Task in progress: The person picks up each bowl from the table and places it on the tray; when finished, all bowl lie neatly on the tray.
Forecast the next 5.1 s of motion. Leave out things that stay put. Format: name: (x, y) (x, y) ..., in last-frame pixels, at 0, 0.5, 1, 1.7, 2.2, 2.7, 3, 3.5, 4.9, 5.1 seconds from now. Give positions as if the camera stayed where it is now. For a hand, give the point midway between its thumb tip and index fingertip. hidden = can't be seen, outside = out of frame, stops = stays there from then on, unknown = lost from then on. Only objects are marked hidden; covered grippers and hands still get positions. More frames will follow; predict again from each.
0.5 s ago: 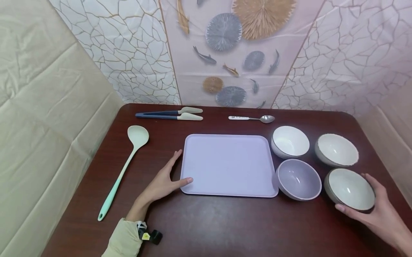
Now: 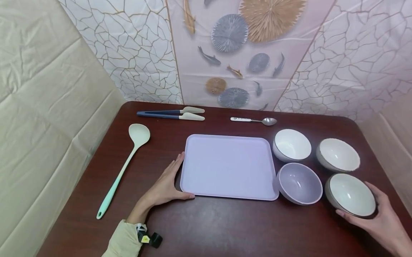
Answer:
pale green bowl with dark rim: (350, 196) (346, 205) (214, 153) (206, 143) stops
cream bowl with scalloped rim: (338, 156) (338, 156) (338, 156) (338, 156) (338, 156) (338, 156) (338, 156) (337, 155) (265, 180) (249, 164)
right hand: (351, 195) (347, 204) (222, 154) (213, 144) (225, 152) (335, 188) (356, 166) (338, 157) (273, 182) (256, 166)

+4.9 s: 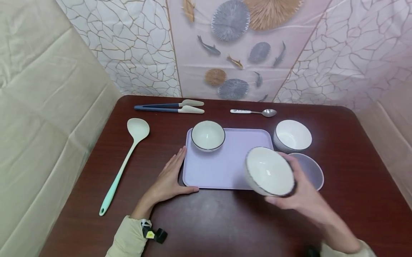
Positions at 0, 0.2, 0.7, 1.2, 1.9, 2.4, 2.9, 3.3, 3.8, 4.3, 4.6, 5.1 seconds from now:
cream bowl with scalloped rim: (269, 172) (251, 156) (247, 135) stops
purple bowl: (303, 172) (303, 172) (303, 172) (303, 172) (303, 172) (303, 172) (302, 174) (303, 172) (287, 187) (219, 175) (213, 170) (212, 171)
right hand: (276, 173) (259, 159) (253, 137) (254, 136) (257, 131) (316, 171) (308, 176) (309, 174) (292, 187) (227, 175) (220, 171) (219, 171)

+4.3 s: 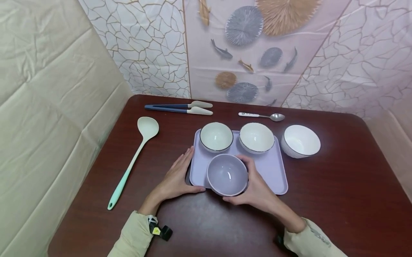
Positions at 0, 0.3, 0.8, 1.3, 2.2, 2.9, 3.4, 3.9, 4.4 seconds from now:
purple bowl: (227, 176) (221, 171) stops
white bowl with thin dark rim: (301, 141) (301, 141) (301, 141) (301, 141) (301, 141) (301, 142) (311, 149) (275, 170) (264, 170)
right hand: (235, 176) (229, 172) (228, 172) (230, 171) (324, 150) (309, 143) (320, 150) (284, 173) (273, 172)

